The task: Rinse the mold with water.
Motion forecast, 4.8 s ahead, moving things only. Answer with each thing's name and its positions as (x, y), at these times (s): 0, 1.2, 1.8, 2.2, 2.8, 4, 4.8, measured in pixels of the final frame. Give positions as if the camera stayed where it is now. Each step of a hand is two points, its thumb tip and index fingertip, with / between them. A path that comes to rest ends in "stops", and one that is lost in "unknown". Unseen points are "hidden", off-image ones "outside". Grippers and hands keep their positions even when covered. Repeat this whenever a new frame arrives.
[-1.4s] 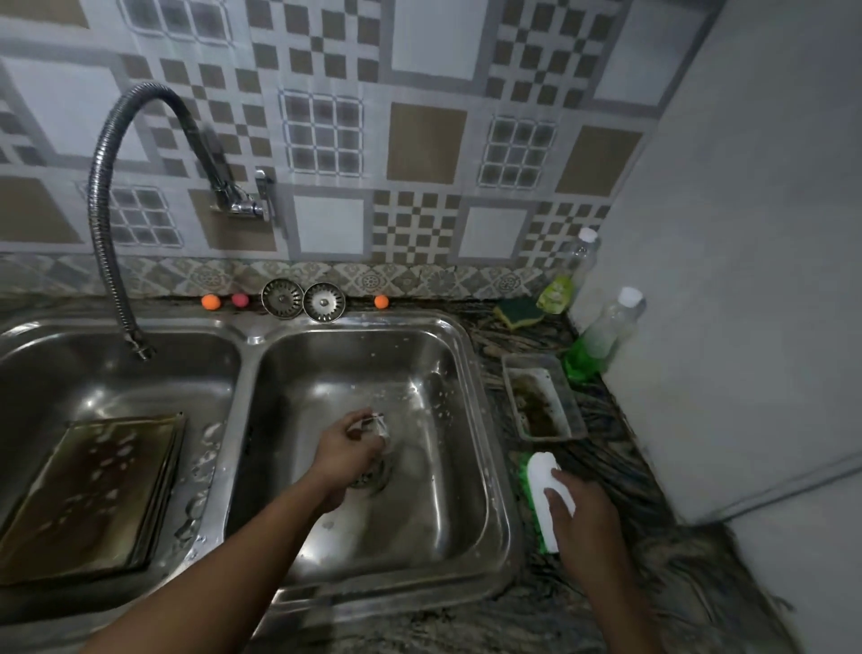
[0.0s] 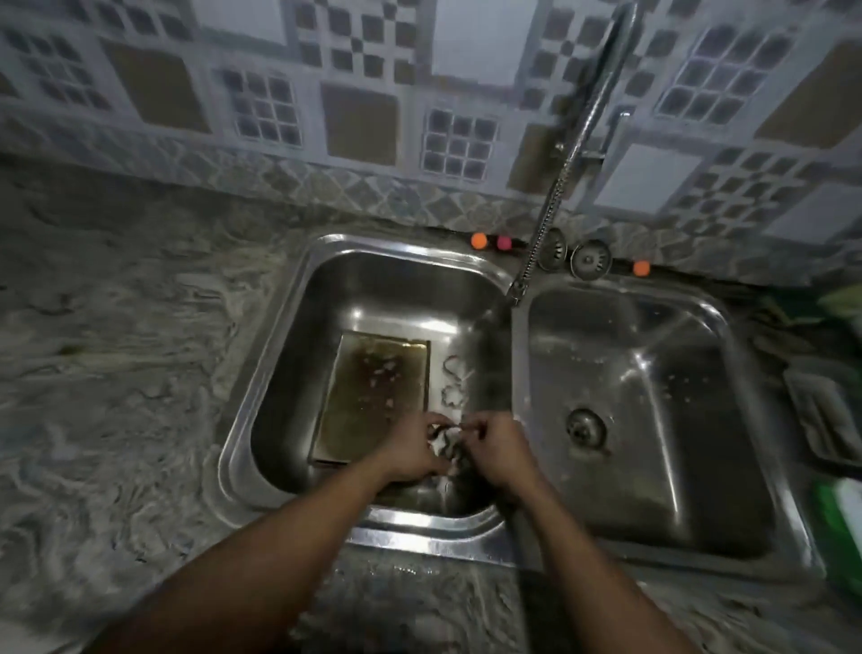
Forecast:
star-shaped metal mold: (446, 440) (447, 462) stops
chrome faucet handle: (618, 132) (618, 132) (618, 132) (613, 141) (612, 170) stops
left hand: (446, 472)/(449, 430) (461, 406)/(455, 377) (522, 305)/(513, 281) (520, 306)/(512, 285) (524, 309)/(520, 289) (450, 435)/(446, 432) (492, 315)/(494, 307)
right hand: (461, 433)/(456, 436) (522, 354)/(509, 356) (635, 148)/(630, 138) (628, 123)/(617, 119) (627, 173)/(611, 168) (461, 395)/(463, 406) (506, 322)/(503, 309)

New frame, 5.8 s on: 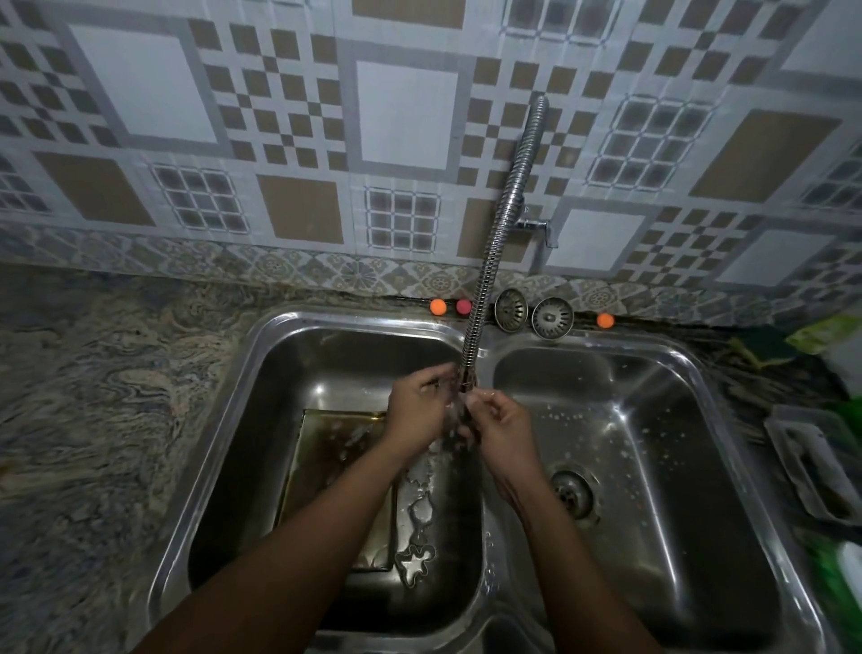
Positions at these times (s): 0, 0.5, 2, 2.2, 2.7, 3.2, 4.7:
small shaped metal mold: (461, 403) (453, 402) (467, 415) (460, 419) (461, 403) (450, 400) (487, 413)
left hand: (448, 383)/(458, 372) (447, 389)/(447, 380) (470, 404)/(475, 413) (459, 396)/(474, 407) (450, 406)/(453, 400) (441, 406)/(420, 381) (488, 401)/(480, 391)
right hand: (466, 399)/(459, 399) (464, 403)/(459, 390) (486, 398)/(470, 387) (481, 400)/(464, 389) (465, 400)/(463, 387) (463, 395)/(457, 380) (514, 393)/(490, 395)

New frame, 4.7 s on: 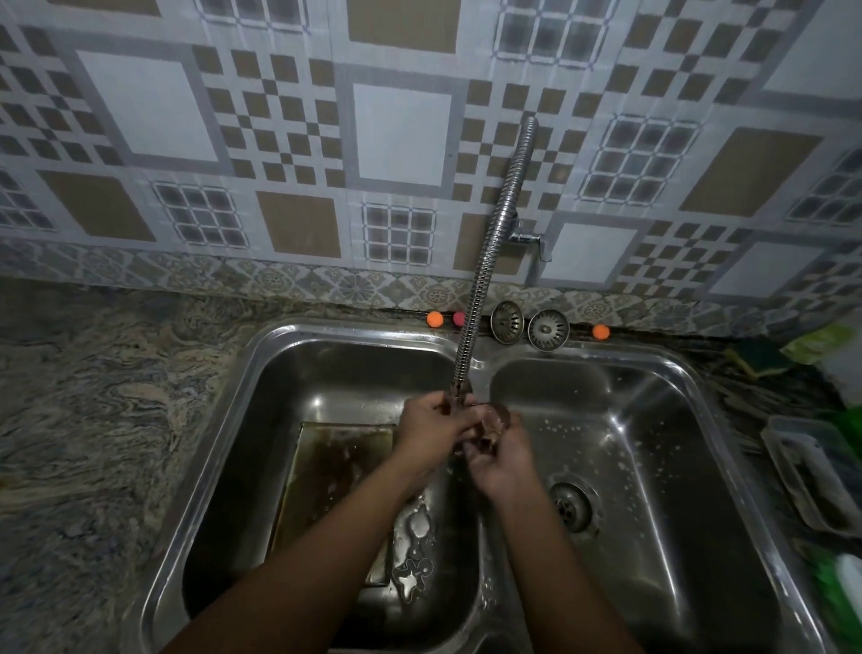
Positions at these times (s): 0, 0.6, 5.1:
small shaped metal mold: (482, 425) (620, 528) hidden
rounded metal mold: hidden (437, 449) (439, 420)
left hand: (483, 413)/(476, 403) (607, 512)/(602, 501) (430, 415)/(438, 398)
right hand: (510, 404)/(485, 407) (646, 516)/(635, 530) unknown

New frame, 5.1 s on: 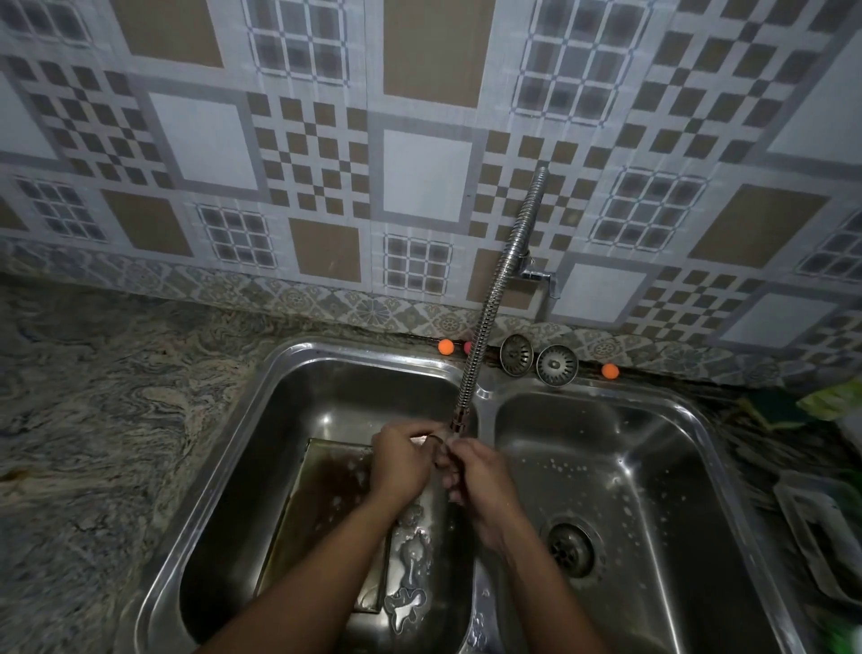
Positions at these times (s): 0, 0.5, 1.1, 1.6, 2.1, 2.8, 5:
rounded metal mold: (442, 445) (438, 454) (446, 437) (454, 449) (437, 456) (462, 460) (564, 638)
left hand: (433, 439)/(442, 423) (446, 428)/(450, 427) (453, 447)/(444, 414) (452, 455)/(446, 444) (429, 433)/(433, 438) (458, 438)/(462, 440) (561, 515)/(568, 525)

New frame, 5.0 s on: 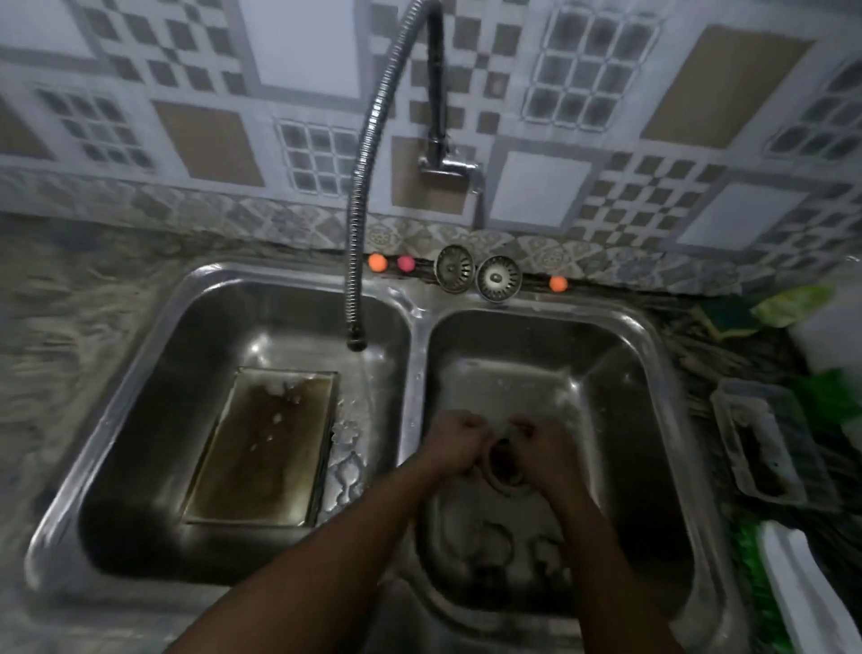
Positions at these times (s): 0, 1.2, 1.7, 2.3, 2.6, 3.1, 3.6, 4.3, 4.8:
scalloped metal mold: hidden hidden (447, 379) (356, 369) (363, 375) (372, 363) (352, 359) (359, 371) (369, 370)
left hand: (486, 432)/(492, 442) (348, 409)/(353, 380) (434, 384)/(439, 371) (348, 344)/(357, 368) (366, 354)/(371, 354) (368, 363)/(368, 354) (344, 350)/(359, 337) (351, 352)/(351, 358) (374, 361)/(367, 375)
right hand: (509, 429)/(507, 427) (357, 376)/(355, 374) (433, 386)/(427, 377) (350, 389)/(350, 385) (360, 372)/(370, 369) (382, 363)/(379, 363) (348, 359)/(340, 365) (356, 352)/(365, 370) (377, 350)/(375, 384)

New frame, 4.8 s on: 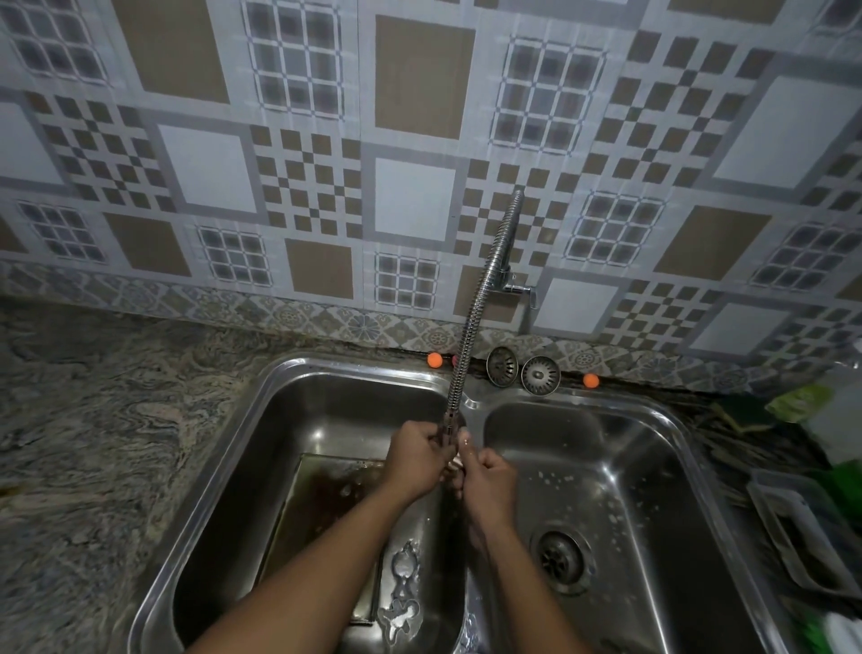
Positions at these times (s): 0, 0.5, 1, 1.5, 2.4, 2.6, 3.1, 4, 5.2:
scalloped metal mold: (453, 452) (447, 456) (448, 451) (457, 452) (592, 559) (558, 572) hidden hidden hidden
leaf-shaped metal mold: (404, 562) (404, 562) (404, 562) (404, 562) (404, 562) (404, 562) (404, 562) (421, 529) (438, 449)
left hand: (453, 444)/(452, 456) (438, 446)/(439, 460) (440, 440)/(441, 443) (451, 443)/(453, 445) (579, 555)/(589, 557) (562, 576)/(557, 575) (562, 515)/(553, 523) (413, 553)/(405, 553) (424, 436)/(444, 444)
right hand: (460, 434)/(460, 464) (454, 434)/(442, 457) (463, 427)/(441, 449) (466, 436)/(448, 444) (603, 562)/(600, 571) (571, 587)/(573, 589) (548, 530)/(539, 532) (419, 488)/(422, 489) (449, 446)/(449, 431)

